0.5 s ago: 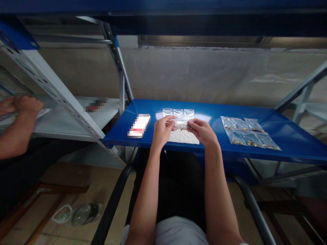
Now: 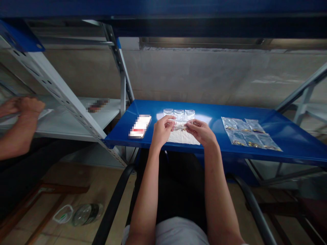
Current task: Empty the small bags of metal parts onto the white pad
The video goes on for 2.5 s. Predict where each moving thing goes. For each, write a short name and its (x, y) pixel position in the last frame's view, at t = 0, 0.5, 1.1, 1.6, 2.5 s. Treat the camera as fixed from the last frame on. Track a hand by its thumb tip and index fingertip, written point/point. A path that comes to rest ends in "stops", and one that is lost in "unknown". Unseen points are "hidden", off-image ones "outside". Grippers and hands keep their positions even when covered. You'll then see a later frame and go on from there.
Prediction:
small clear zip bag: (180, 125) (181, 120) (176, 124) (176, 124) (179, 112)
left hand: (175, 123)/(177, 119) (168, 123)/(172, 115) (172, 129)/(175, 122) (172, 130)/(176, 123) (173, 120)/(170, 119)
right hand: (187, 124)/(189, 124) (188, 119)/(191, 119) (181, 121)/(180, 124) (180, 121)/(176, 122) (185, 111)/(187, 110)

